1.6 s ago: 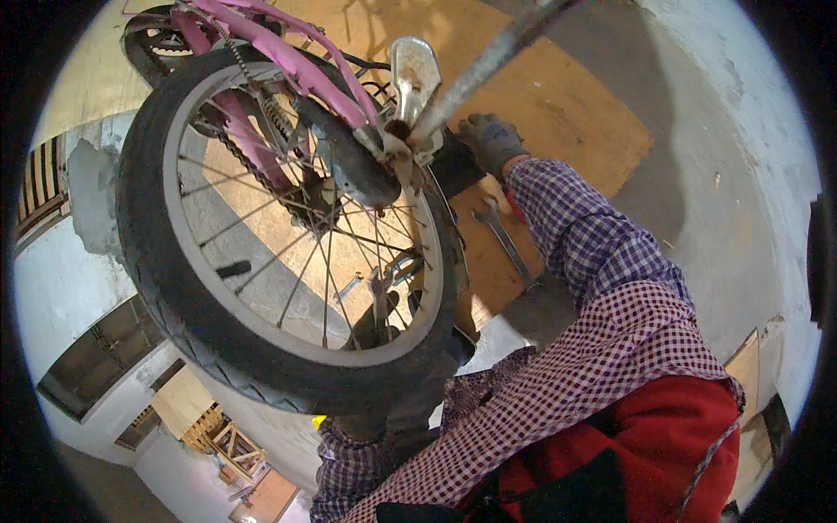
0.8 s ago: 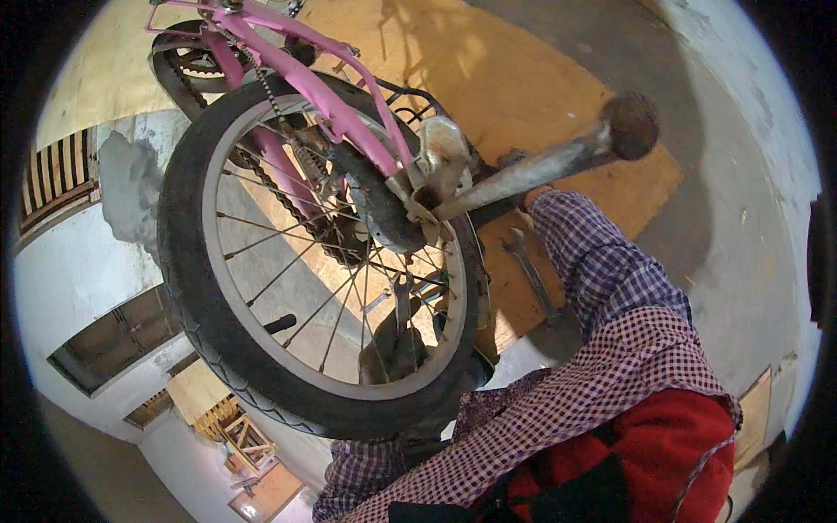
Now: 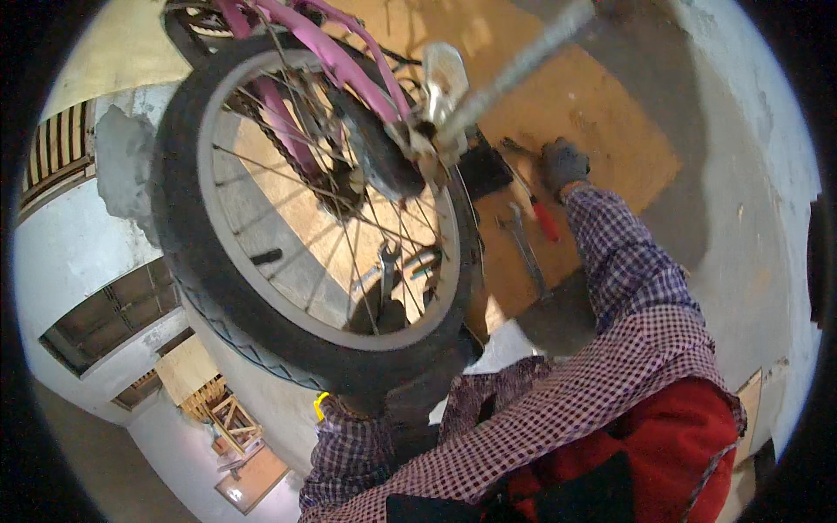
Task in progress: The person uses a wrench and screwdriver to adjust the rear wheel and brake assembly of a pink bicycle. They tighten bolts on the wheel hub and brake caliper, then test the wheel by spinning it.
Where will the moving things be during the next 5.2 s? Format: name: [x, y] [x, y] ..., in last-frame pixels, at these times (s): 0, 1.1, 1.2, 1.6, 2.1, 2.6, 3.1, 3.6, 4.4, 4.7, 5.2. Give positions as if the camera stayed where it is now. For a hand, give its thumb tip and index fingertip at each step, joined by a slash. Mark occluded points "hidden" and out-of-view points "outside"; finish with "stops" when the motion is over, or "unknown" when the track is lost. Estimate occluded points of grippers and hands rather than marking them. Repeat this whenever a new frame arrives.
shiny silver open-end wrench: [388, 272] [262, 396] [253, 381] [246, 390] [240, 405] [253, 393] [246, 381] [239, 387] [241, 386] [245, 377] [242, 388]
large gray open-end wrench: [527, 252] hidden hidden [447, 323] [453, 337] [468, 326] [477, 308] [439, 311] [311, 211] stops
small dark rusty wrench: [521, 148] hidden hidden hidden hidden [499, 283] [497, 275] [449, 280] [321, 192] stops
blue and black pliers: [422, 263] [422, 263] [422, 263] [422, 263] [422, 263] [422, 263] [422, 263] [422, 263] [422, 263] [375, 266] [326, 289]
left hand: [367, 327]/[376, 303] [269, 412]/[274, 392] [261, 401]/[268, 380] [249, 406]/[258, 386] [244, 415]/[249, 399] [258, 401]/[262, 387] [252, 389]/[256, 375] [243, 396]/[248, 382] [244, 395]/[249, 381] [247, 386]/[253, 372] [246, 401]/[252, 389]
right hand: [546, 163]/[546, 145] [464, 329]/[478, 312] [460, 320]/[476, 305] [444, 335]/[467, 327] [435, 346]/[458, 340] [435, 341]/[457, 334] [437, 328]/[454, 322] [374, 341]/[380, 339] [369, 325]/[375, 324] [330, 299]/[329, 298] [382, 350]/[385, 353]

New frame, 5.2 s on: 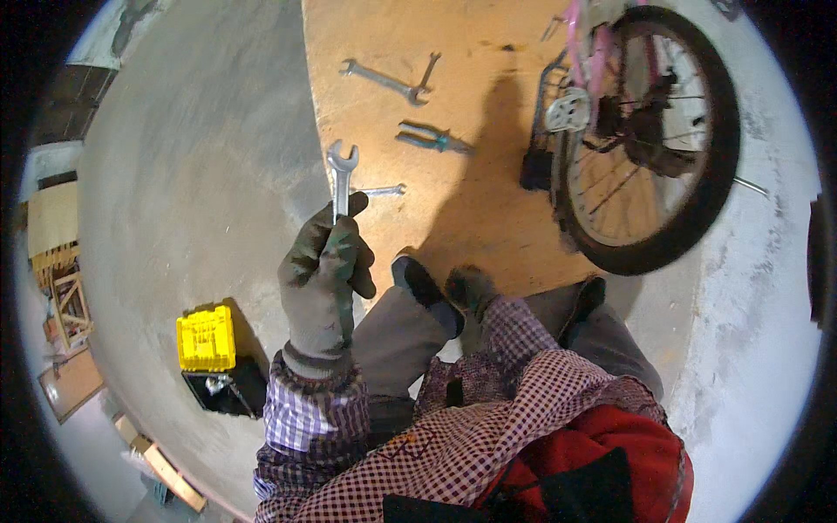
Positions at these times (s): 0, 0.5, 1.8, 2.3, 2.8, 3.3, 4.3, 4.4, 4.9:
shiny silver open-end wrench: [341, 186] [404, 287] [548, 395] [424, 338] [434, 332] [439, 364] outside outside [566, 446]
rear wheel of pink bicycle: [647, 140] [647, 140] [639, 137] [636, 134] [642, 138] [636, 133] [635, 129] stops
left hand: [346, 223]/[356, 206] [400, 316]/[395, 295] [525, 429]/[516, 387] [410, 372]/[405, 329] [412, 367]/[411, 324] [448, 430]/[439, 371] outside/[525, 522] outside/[529, 520] [559, 490]/[559, 428]
right hand: [454, 267]/[454, 273] [579, 393]/[577, 373] [700, 376]/[723, 346] [669, 320]/[701, 297] [670, 315]/[696, 289] [703, 310]/[724, 287] [746, 367]/[755, 326] [746, 367]/[755, 326] [741, 355]/[757, 313]

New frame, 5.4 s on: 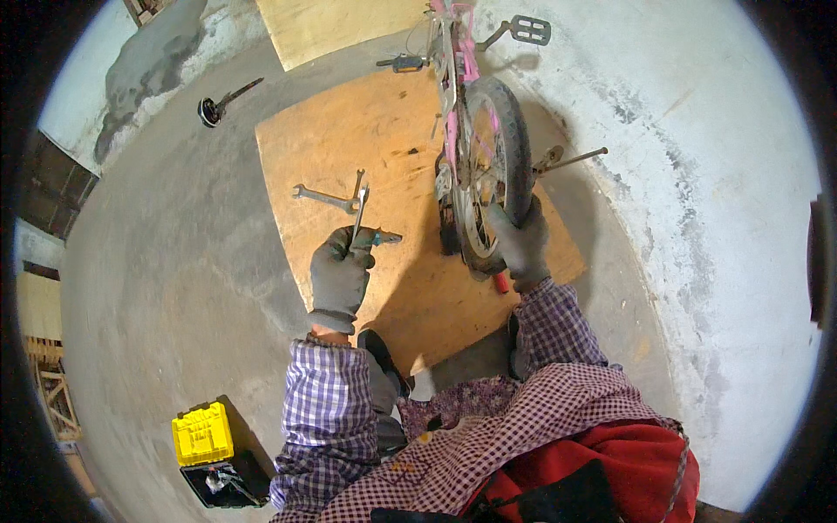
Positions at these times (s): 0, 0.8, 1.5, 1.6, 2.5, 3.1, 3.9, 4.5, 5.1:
shiny silver open-end wrench: [358, 217] [332, 214] [333, 218] [335, 217] [394, 217] [478, 121] [469, 105] [473, 93] [468, 103]
rear wheel of pink bicycle: [494, 170] [480, 178] [482, 181] [483, 180] [500, 174] [531, 131] [511, 115] [518, 114] [514, 124]
left hand: [369, 230]/[370, 232] [346, 229]/[352, 237] [350, 229]/[352, 242] [351, 229]/[353, 242] [396, 235]/[394, 225] [472, 126]/[472, 133] [460, 106]/[463, 111] [462, 98]/[467, 102] [459, 111]/[463, 113]
right hand: [492, 207]/[506, 199] [483, 211]/[495, 204] [485, 214]/[499, 202] [486, 213]/[499, 202] [499, 208]/[510, 201] [528, 181]/[533, 170] [508, 161]/[515, 152] [513, 162]/[520, 148] [511, 167]/[516, 160]

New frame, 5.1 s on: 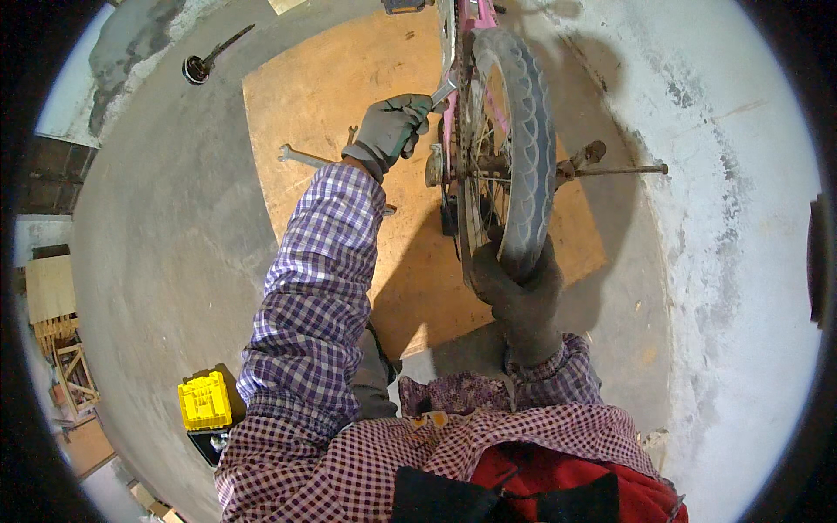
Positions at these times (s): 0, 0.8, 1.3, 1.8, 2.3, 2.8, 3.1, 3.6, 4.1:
shiny silver open-end wrench: [442, 93] [428, 111] [396, 237] [402, 352] [407, 350] [424, 371] [421, 372] [422, 372] [408, 372]
rear wheel of pink bicycle: [510, 160] [479, 169] [471, 228] [444, 283] [433, 275] [455, 279] [459, 265] [471, 259] [452, 288]
left hand: [424, 109]/[434, 108] [408, 121]/[421, 122] [385, 247]/[391, 251] [386, 359]/[385, 350] [394, 364]/[395, 360] [410, 386]/[410, 377] [406, 387]/[407, 377] [406, 389]/[408, 378] [391, 391]/[394, 384]
right hand: [484, 256]/[502, 230] [462, 251]/[477, 229] [452, 301]/[471, 275] [442, 330]/[463, 303] [431, 335]/[452, 313] [452, 340]/[473, 322] [458, 332]/[478, 314] [459, 324]/[486, 310] [451, 344]/[473, 326]

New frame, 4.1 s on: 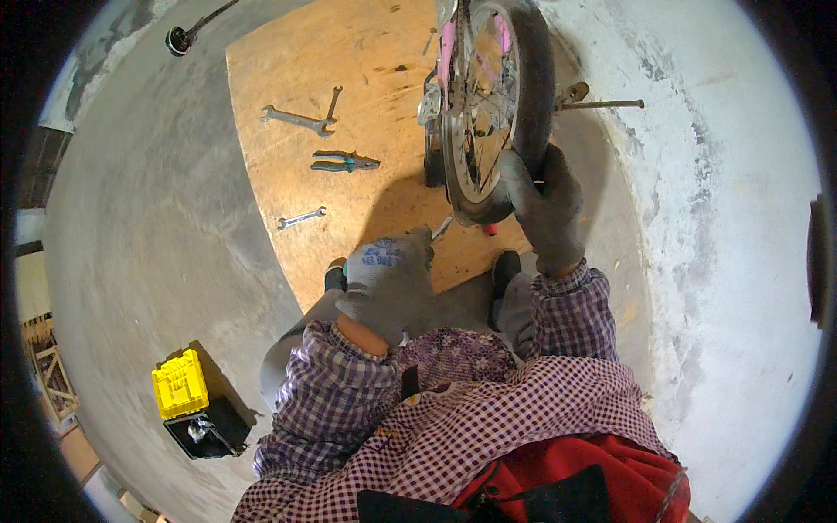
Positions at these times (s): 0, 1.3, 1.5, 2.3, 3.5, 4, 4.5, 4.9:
shiny silver open-end wrench: [441, 229] [337, 158] [329, 157] [326, 156] [377, 144] [407, 129] [593, 158] [646, 152]
rear wheel of pink bicycle: [498, 107] [480, 104] [479, 105] [488, 105] [519, 100] [550, 91] [657, 132] [666, 140]
left hand: [421, 255]/[423, 249] [361, 203]/[364, 195] [353, 191]/[360, 181] [345, 180]/[354, 168] [387, 182]/[396, 171] [421, 173]/[430, 158] [613, 206]/[578, 185] [653, 187]/[628, 177]
right hand: [501, 160]/[515, 158] [544, 164]/[536, 157] [542, 165]/[536, 156] [481, 218]/[491, 208] [535, 131]/[554, 118] [501, 244]/[514, 229] [673, 189]/[661, 174] [688, 198]/[675, 189]

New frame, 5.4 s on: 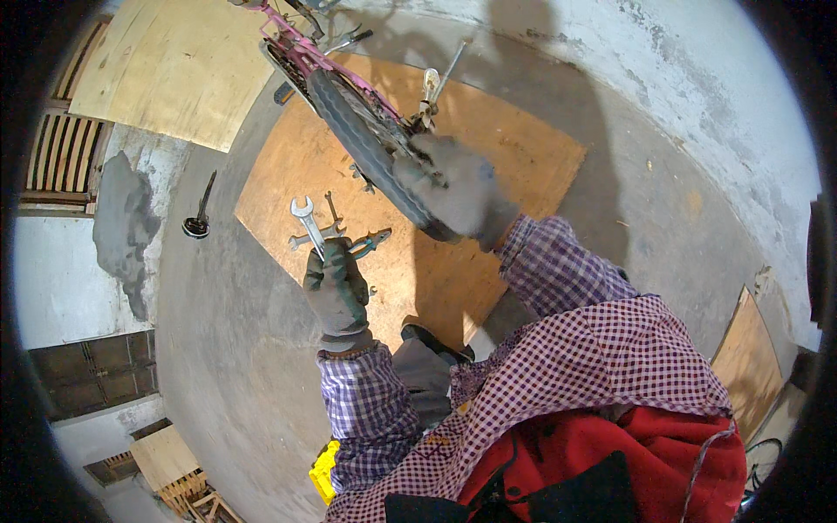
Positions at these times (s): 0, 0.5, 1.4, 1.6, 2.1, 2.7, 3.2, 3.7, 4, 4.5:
shiny silver open-end wrench: [311, 229] [303, 230] [319, 236] [318, 236] [327, 224] [346, 200] [344, 200] [356, 190] stops
rear wheel of pink bicycle: [382, 154] [371, 145] [390, 148] [385, 146] [384, 139] [393, 136] [390, 127] [394, 121] [391, 127] [388, 131]
left hand: [327, 242]/[345, 243] [316, 242]/[339, 248] [346, 232]/[363, 255] [343, 231]/[363, 260] [344, 233]/[362, 252] [362, 214]/[380, 229] [359, 213]/[376, 226] [370, 205]/[387, 219] [368, 208]/[385, 221] [365, 214]/[383, 221]
right hand: [402, 166]/[412, 145] [392, 195]/[405, 176] [421, 174]/[428, 159] [398, 182]/[411, 157] [401, 187]/[410, 159] [447, 203]/[445, 182] [422, 181]/[421, 154] [419, 176]/[424, 148] [428, 192]/[435, 174] [425, 189]/[431, 169]

